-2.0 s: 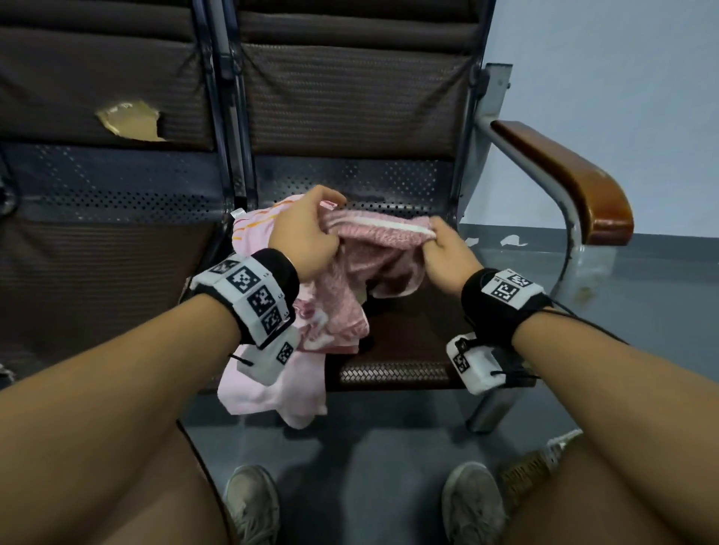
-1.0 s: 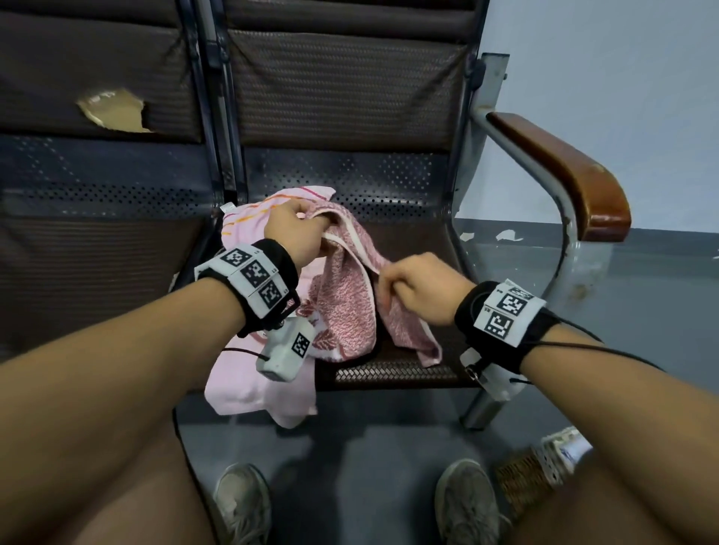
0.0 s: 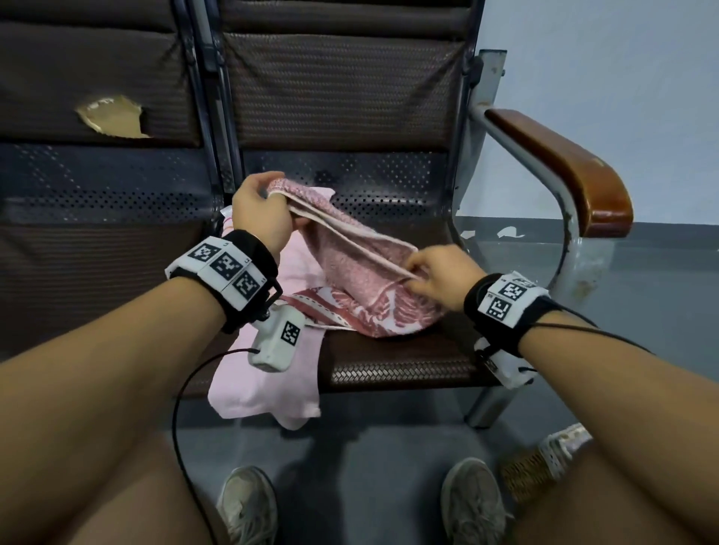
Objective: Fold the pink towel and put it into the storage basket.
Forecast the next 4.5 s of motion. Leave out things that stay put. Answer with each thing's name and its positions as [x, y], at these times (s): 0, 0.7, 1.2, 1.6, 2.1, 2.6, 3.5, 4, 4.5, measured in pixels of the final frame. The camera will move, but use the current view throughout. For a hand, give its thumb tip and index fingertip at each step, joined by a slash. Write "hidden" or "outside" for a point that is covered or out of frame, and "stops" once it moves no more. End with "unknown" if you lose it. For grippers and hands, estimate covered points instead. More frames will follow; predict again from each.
dark pink patterned towel: [359, 270] [347, 265] [379, 240] [386, 193] [401, 196] [399, 224] [407, 171] [402, 323] [392, 292]
left hand: [275, 202]/[285, 180] [250, 216]/[273, 211] [247, 134]/[246, 170] [297, 72]/[267, 94] [289, 52]/[285, 103] [396, 121]/[410, 133] [357, 143]/[360, 125] [365, 330]/[368, 325] [354, 279]/[345, 278]
right hand: [401, 282]/[407, 285] [419, 247]/[421, 232] [470, 155]/[476, 179] [503, 95]/[501, 120] [484, 67]/[522, 113] [430, 149]/[409, 149] [462, 135]/[449, 136] [430, 308]/[426, 309] [422, 282]/[425, 282]

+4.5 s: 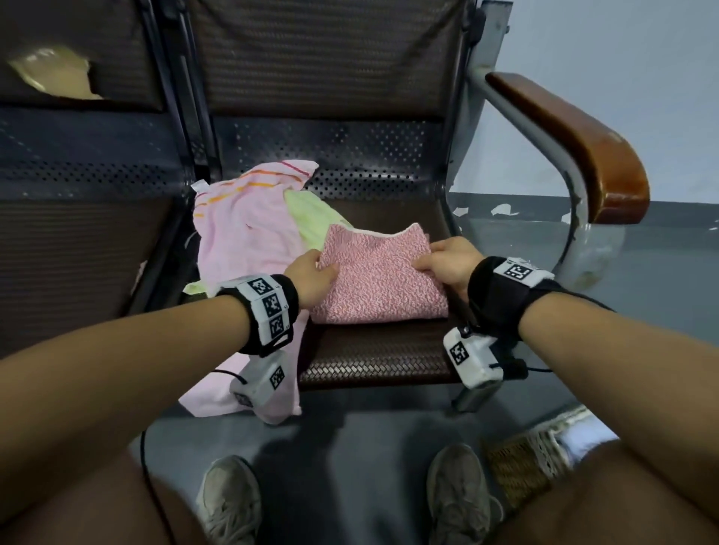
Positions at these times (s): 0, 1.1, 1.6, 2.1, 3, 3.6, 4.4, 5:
dark pink patterned towel: [380, 279] [382, 298] [390, 288] [426, 311] [651, 457] [656, 462] hidden hidden
light pink towel with orange stripes: [249, 261] [249, 261] [249, 261] [249, 261] hidden hidden [246, 274] [297, 300]
left hand: [339, 264]/[329, 263] [335, 270]/[327, 276] [366, 263]/[343, 264] [428, 228]/[411, 212] [613, 449]/[589, 433] [623, 449]/[599, 430] [301, 331]/[274, 311] [325, 245]/[342, 250]
right hand: [413, 269]/[416, 268] [420, 290]/[426, 282] [419, 296]/[428, 296] [421, 240]/[424, 225] [666, 436]/[662, 440] [653, 413]/[660, 427] [332, 303]/[330, 305] [355, 242]/[333, 235]

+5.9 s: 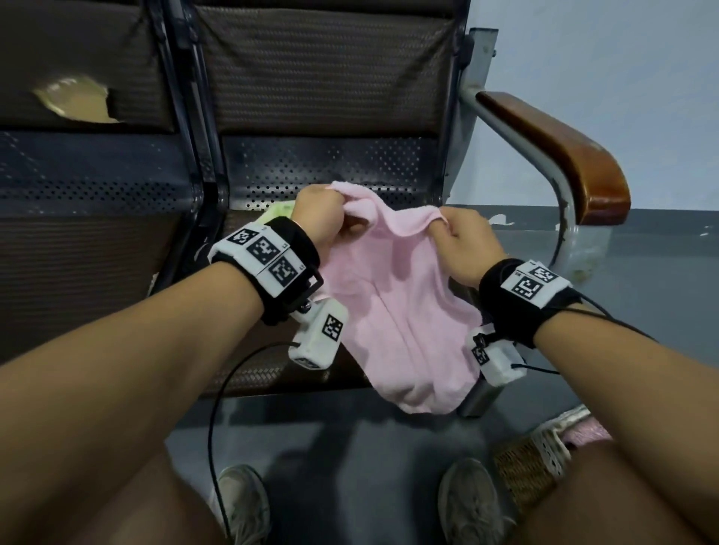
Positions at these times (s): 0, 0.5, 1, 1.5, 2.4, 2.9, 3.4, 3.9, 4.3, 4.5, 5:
light pink towel with orange stripes: [393, 298] [385, 302] [374, 293] [381, 292] [380, 285] [382, 291] [397, 228] [370, 188] [382, 168] [397, 210] [421, 242]
left hand: [345, 210]/[358, 204] [350, 186]/[355, 193] [333, 180]/[354, 187] [308, 173]/[327, 181] [280, 212]/[277, 215] [264, 210]/[273, 218] [278, 133]/[289, 117] [233, 3]/[240, 50] [289, 11]/[295, 57] [431, 77]/[428, 124] [393, 115]/[405, 116]
right hand: [433, 218]/[434, 238] [406, 253]/[380, 269] [393, 209]/[378, 223] [413, 256]/[409, 263] [428, 223]/[438, 250] [459, 242]/[436, 251] [502, 96]/[509, 141] [496, 48]/[504, 98] [452, 98]/[442, 112] [420, 50]/[400, 95] [434, 113]/[406, 116]

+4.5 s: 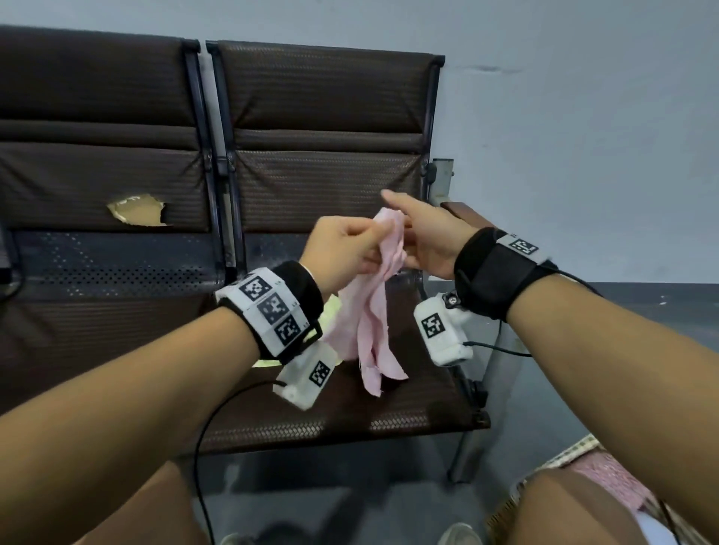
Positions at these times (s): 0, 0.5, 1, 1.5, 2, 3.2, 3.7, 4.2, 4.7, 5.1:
light pink towel with orange stripes: [371, 301] [388, 321] [384, 248] [379, 379] [377, 348] [375, 366] [386, 346] [448, 362] [683, 538] outside
left hand: [388, 226]/[388, 249] [369, 242]/[378, 238] [349, 203]/[354, 193] [341, 378]/[345, 376] [344, 320]/[340, 309] [345, 334]/[330, 351] [377, 321]/[363, 315] [446, 387]/[432, 356] outside/[640, 527] outside
right hand: [383, 208]/[373, 229] [393, 241]/[377, 242] [423, 203]/[413, 213] [406, 376]/[409, 383] [409, 325]/[403, 326] [406, 349]/[411, 357] [403, 348]/[405, 325] [459, 323]/[456, 321] [715, 515]/[707, 516] outside

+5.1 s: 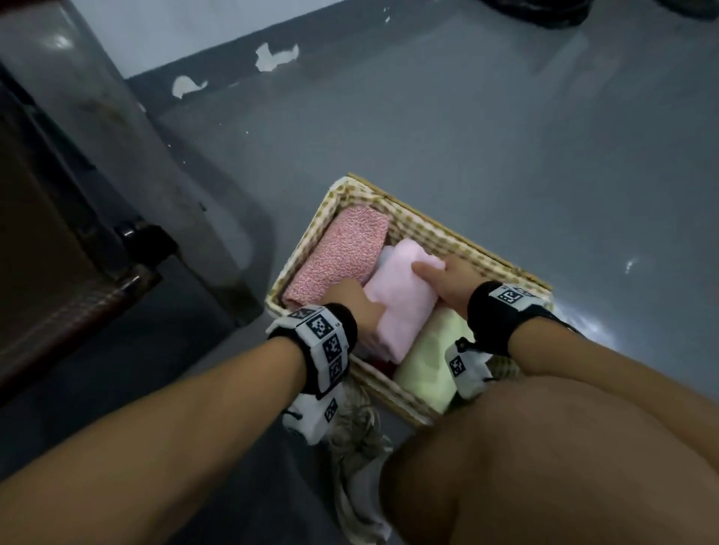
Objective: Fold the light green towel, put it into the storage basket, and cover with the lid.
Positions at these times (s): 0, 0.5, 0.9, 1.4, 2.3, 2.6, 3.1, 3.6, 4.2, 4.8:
light pink towel with orange stripes: [401, 298] [388, 312] hidden hidden hidden hidden hidden hidden hidden hidden
left hand: [383, 299]/[369, 304] [297, 251]/[295, 258] outside outside outside outside outside unknown
right hand: [413, 265]/[419, 272] [329, 215]/[344, 215] outside outside outside outside outside outside outside outside

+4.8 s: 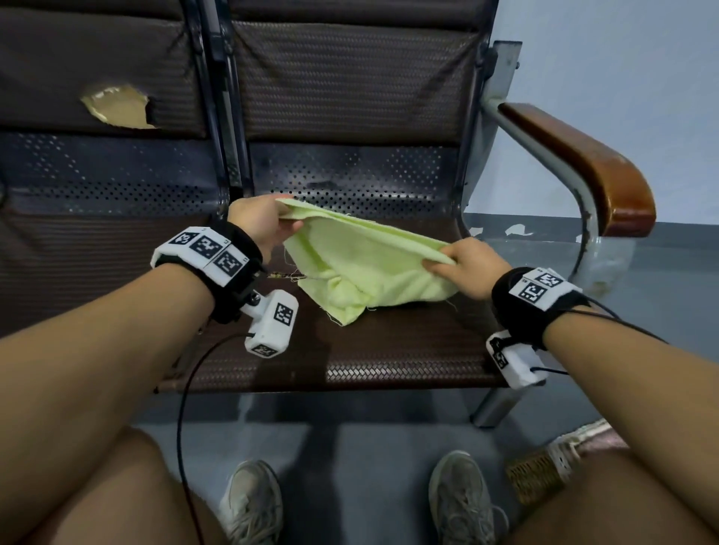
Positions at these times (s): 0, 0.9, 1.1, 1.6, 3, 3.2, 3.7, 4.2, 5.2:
light green towel: [365, 261] [365, 256] [376, 250] [392, 192] [380, 201] [380, 302] [378, 290] [374, 289] [383, 300]
left hand: [288, 214]/[296, 204] [285, 202]/[277, 207] [295, 182]/[287, 175] [319, 38]/[322, 82] [333, 214]/[331, 206] [331, 311]/[341, 301] [336, 260]/[336, 260] [352, 347]/[357, 300] [369, 277]/[353, 290]
right hand: [422, 264]/[442, 281] [457, 221]/[459, 238] [449, 173]/[454, 204] [467, 78]/[469, 104] [432, 187]/[422, 193] [423, 301]/[412, 307] [422, 265]/[411, 266] [395, 336]/[393, 297] [418, 303]/[408, 310]

